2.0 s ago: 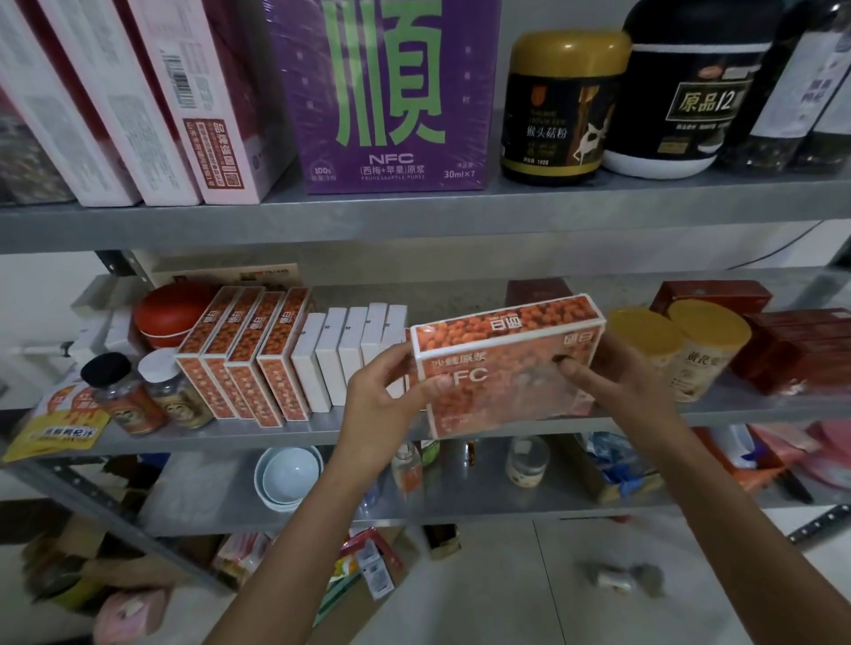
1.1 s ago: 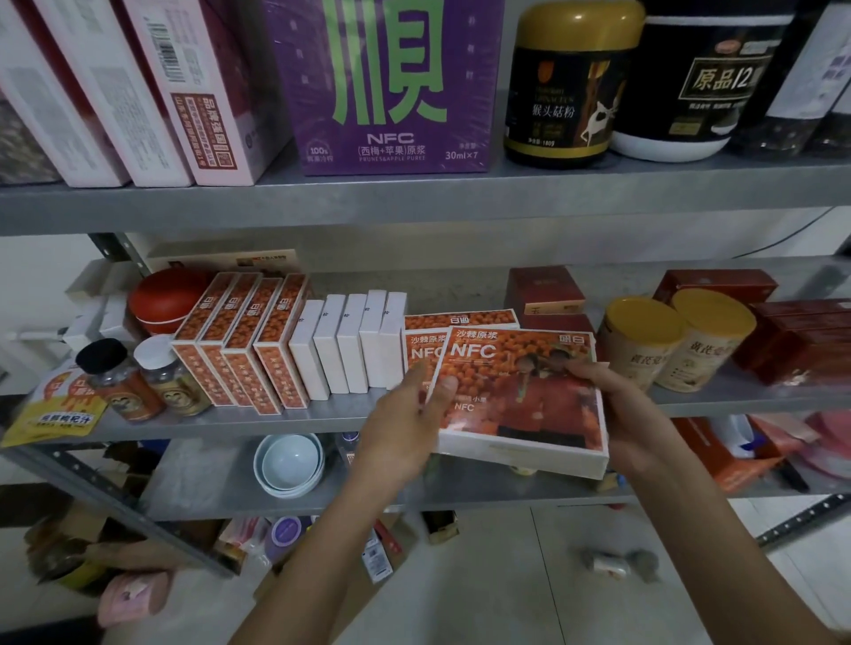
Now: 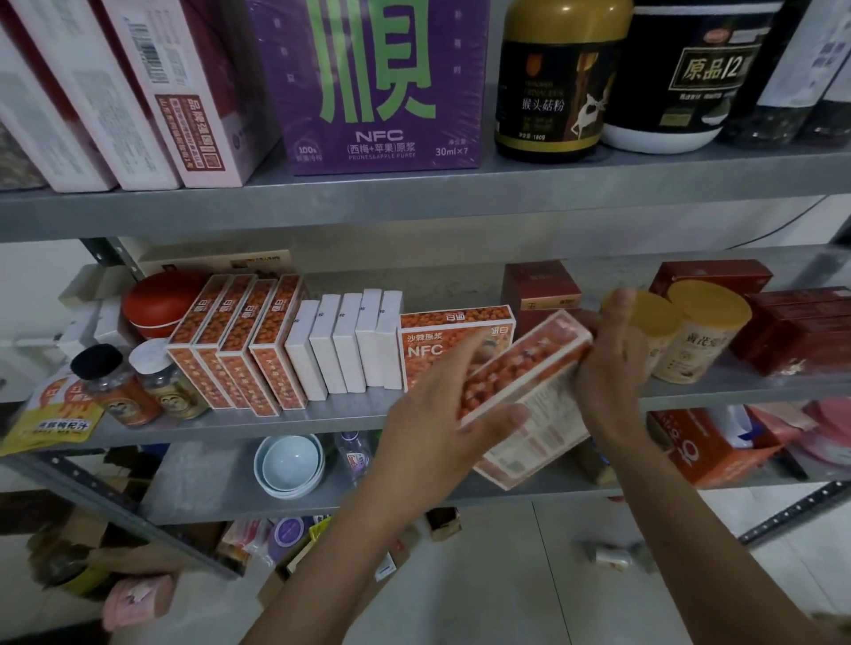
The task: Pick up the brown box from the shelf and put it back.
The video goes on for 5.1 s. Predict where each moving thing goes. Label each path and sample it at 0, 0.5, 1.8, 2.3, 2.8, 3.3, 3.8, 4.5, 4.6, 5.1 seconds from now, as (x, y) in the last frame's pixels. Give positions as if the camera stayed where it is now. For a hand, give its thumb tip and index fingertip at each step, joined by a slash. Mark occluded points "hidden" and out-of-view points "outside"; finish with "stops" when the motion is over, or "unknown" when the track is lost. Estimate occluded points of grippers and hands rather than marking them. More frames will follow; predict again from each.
orange NFC juice box: (529, 396) (466, 379) (476, 397) (454, 367) (442, 354) (445, 336) (451, 344) stops
reddish-brown box: (555, 331) (555, 331) (555, 331) (555, 331) (555, 331) (555, 331) (541, 333) (562, 379) (566, 388) (533, 400)
left hand: (541, 413)/(511, 331) (404, 348)/(423, 367) (459, 414)/(462, 367) (435, 372)/(435, 314) (438, 356)/(426, 306) (448, 356)/(431, 291) (447, 357)/(430, 290) (462, 349)/(444, 291) (491, 379)/(477, 314) (553, 452)/(509, 339)
right hand: (626, 295)/(549, 345) (526, 387)/(537, 346) (520, 401)/(520, 309) (487, 371)/(492, 321) (470, 365)/(489, 324) (480, 352)/(511, 310) (519, 368)/(566, 335) (547, 397)/(591, 363) (553, 406)/(596, 369) (535, 418)/(578, 362)

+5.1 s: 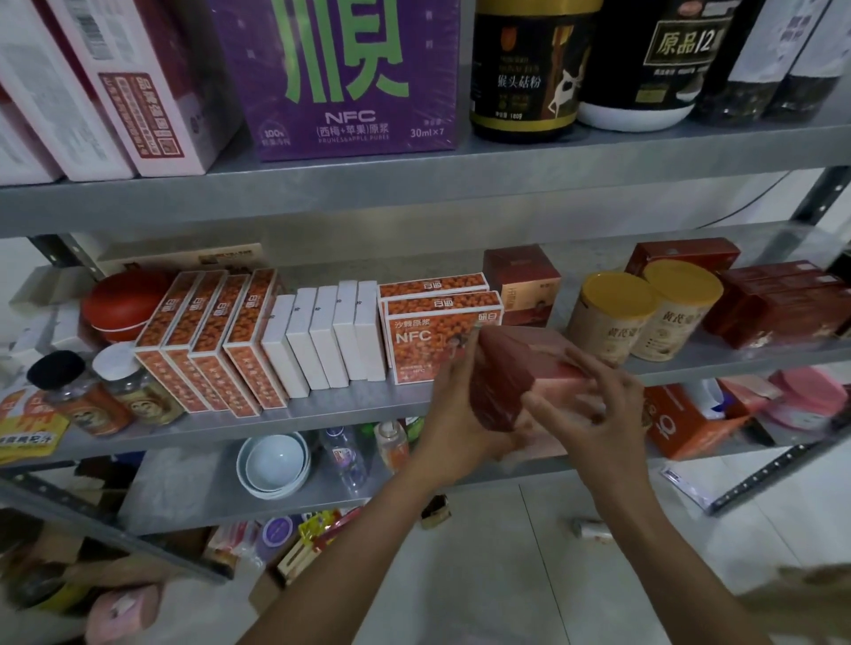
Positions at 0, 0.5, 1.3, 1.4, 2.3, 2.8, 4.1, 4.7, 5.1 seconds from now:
reddish-brown box: (529, 386) (508, 394) (502, 384) (504, 385) (476, 375) (490, 376) (482, 399) (540, 350) (550, 332)
left hand: (540, 435)/(493, 325) (493, 391)/(466, 360) (488, 392)/(474, 384) (479, 393)/(479, 385) (458, 393)/(454, 368) (468, 368)/(458, 343) (480, 385)/(480, 365) (480, 309)/(461, 261) (466, 322)/(449, 270)
right hand: (522, 403)/(562, 345) (541, 392)/(519, 363) (529, 364)/(544, 330) (529, 368)/(523, 349) (510, 394)/(554, 304) (491, 397)/(560, 311) (514, 430)/(560, 363) (513, 388)/(579, 338) (506, 377)/(560, 328)

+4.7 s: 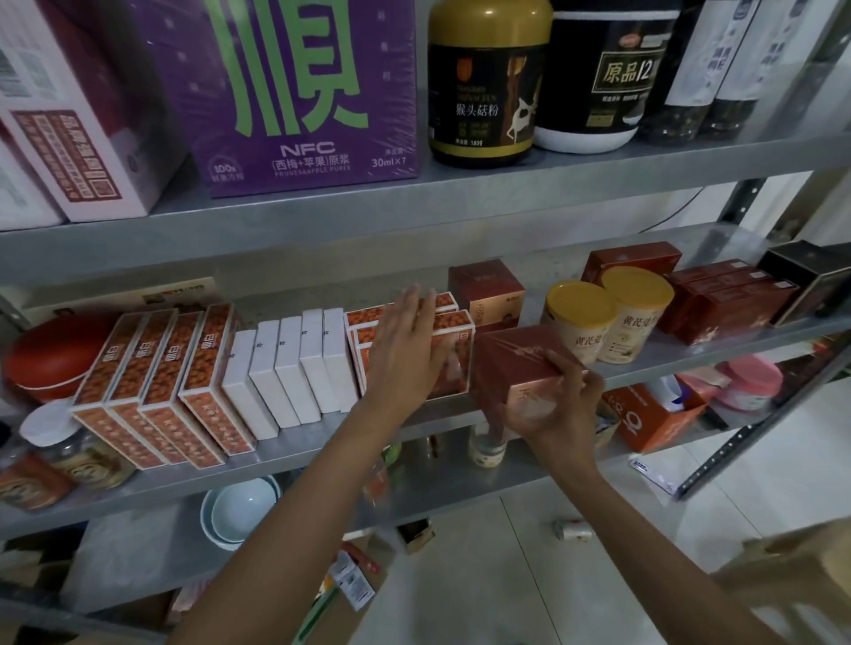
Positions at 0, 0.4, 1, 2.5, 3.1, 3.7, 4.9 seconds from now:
reddish-brown box: (521, 376) (518, 362) (517, 350) (538, 370) stops
reddish-brown box: (485, 293) (485, 293) (485, 293) (491, 256) (554, 298) (577, 333) (565, 327)
left hand: (452, 332)/(429, 284) (439, 344)/(417, 293) (431, 340)/(418, 290) (436, 347)/(409, 294) (575, 355)/(525, 271) (565, 347)/(536, 329) (539, 323)/(536, 332)
right hand: (492, 408)/(550, 351) (483, 396)/(530, 342) (490, 327)/(519, 287) (460, 246)/(512, 226) (535, 292)/(588, 248) (616, 333)/(572, 309) (624, 335)/(556, 324)

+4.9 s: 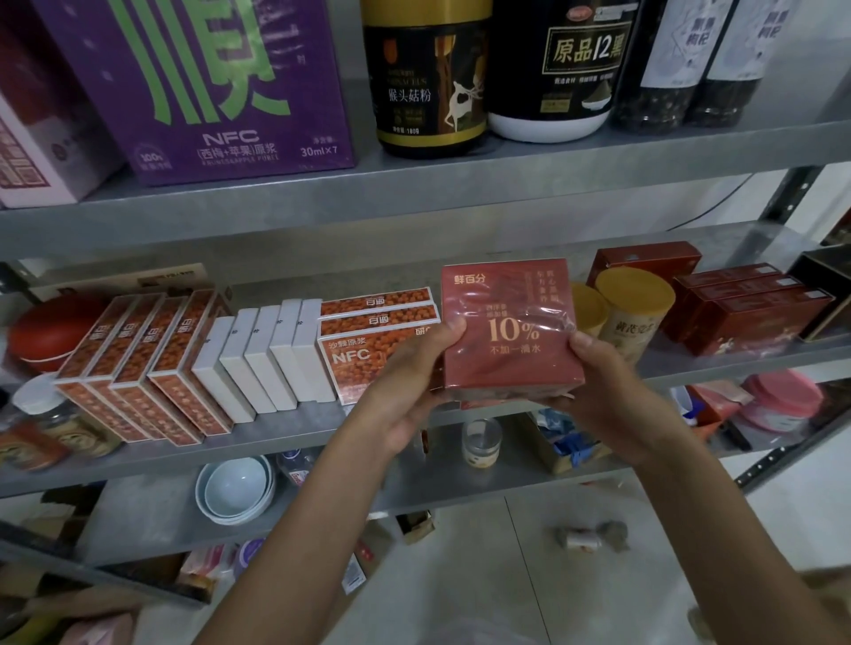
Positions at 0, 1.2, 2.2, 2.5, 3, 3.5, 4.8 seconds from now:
reddish-brown box: (511, 330) (517, 353) (520, 350) (535, 342) (492, 274) (465, 261) (479, 288)
left hand: (473, 324)/(486, 333) (496, 337)/(483, 314) (481, 310)/(490, 315) (495, 307)/(495, 309) (402, 289)/(384, 270) (405, 299)/(389, 281) (514, 332)/(487, 279)
right hand: (558, 343)/(516, 326) (522, 374)/(570, 309) (529, 380)/(555, 300) (538, 376)/(553, 290) (479, 296)/(526, 242) (440, 273)/(494, 231) (553, 338)/(557, 270)

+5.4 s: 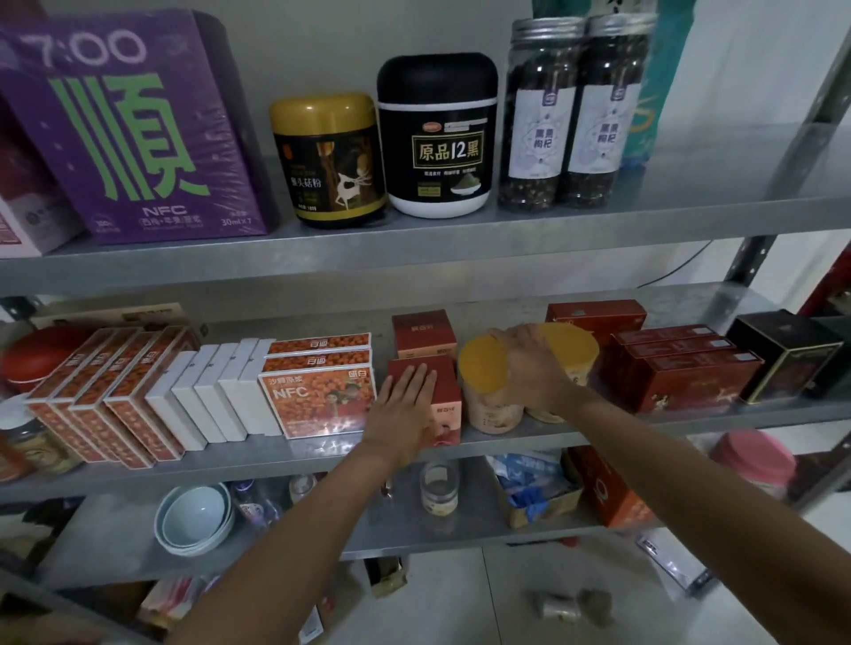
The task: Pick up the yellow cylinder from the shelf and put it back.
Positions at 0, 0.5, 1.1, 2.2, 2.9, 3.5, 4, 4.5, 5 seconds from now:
yellow-lidded cylindrical can: (489, 383) (534, 407) (597, 414) (599, 416) (606, 403) (599, 404) (590, 396) (602, 410) (603, 409)
left hand: (444, 419)/(429, 365) (471, 356)/(472, 349) (540, 370)/(601, 401) (546, 384)/(610, 420) (555, 369)/(625, 409) (565, 369)/(592, 395) (544, 368)/(607, 394) (577, 374)/(588, 390) (555, 380)/(600, 403)
right hand: (476, 396)/(492, 327) (516, 394)/(527, 332) (584, 328)/(566, 343) (594, 349)/(555, 376) (613, 337)/(562, 365) (597, 333)/(562, 353) (595, 325)/(553, 340) (578, 339)/(566, 349) (598, 326)/(564, 354)

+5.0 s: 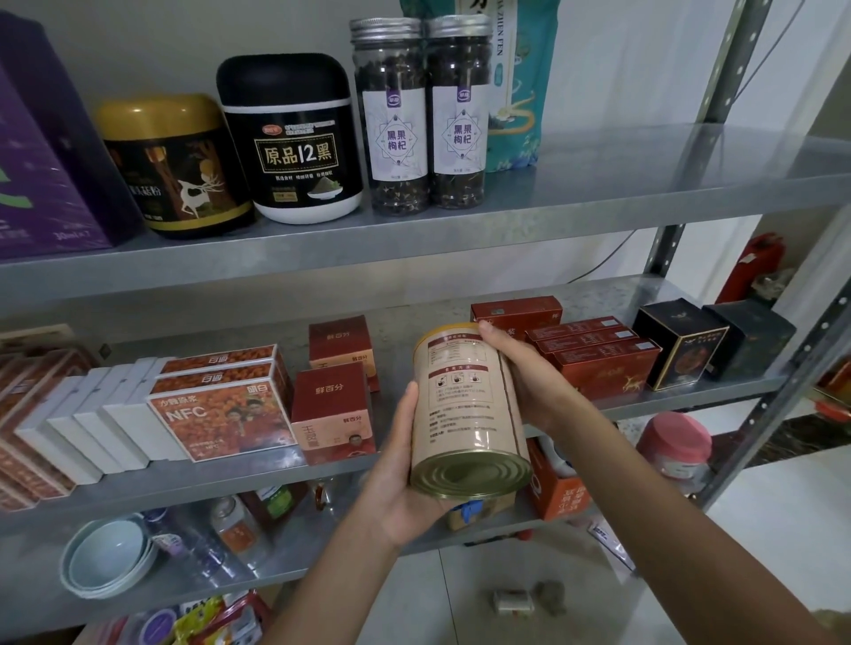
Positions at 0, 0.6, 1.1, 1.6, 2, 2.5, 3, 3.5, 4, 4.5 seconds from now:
yellow-lidded cylindrical can: (467, 411) (461, 412) (464, 403) (457, 396) (452, 394) (433, 387) (407, 373) (407, 380) (417, 388) (417, 388)
yellow-lidded cylindrical can: hidden hidden hidden hidden hidden hidden (453, 381) (470, 369) stops
left hand: (427, 384)/(484, 403) (458, 402)/(453, 387) (443, 391)/(458, 390) (441, 379)/(453, 383) (449, 376)/(437, 371) (425, 365)/(432, 374) (427, 384)/(391, 296) (431, 400)/(407, 353) (430, 406)/(413, 346) (422, 399)/(420, 337)
right hand: (472, 326)/(451, 356) (449, 341)/(447, 348) (472, 343)/(455, 347) (465, 349)/(454, 340) (448, 345)/(451, 337) (424, 332)/(427, 348) (406, 368)/(408, 303) (458, 393)/(469, 323) (452, 378)/(465, 324) (460, 365)/(486, 314)

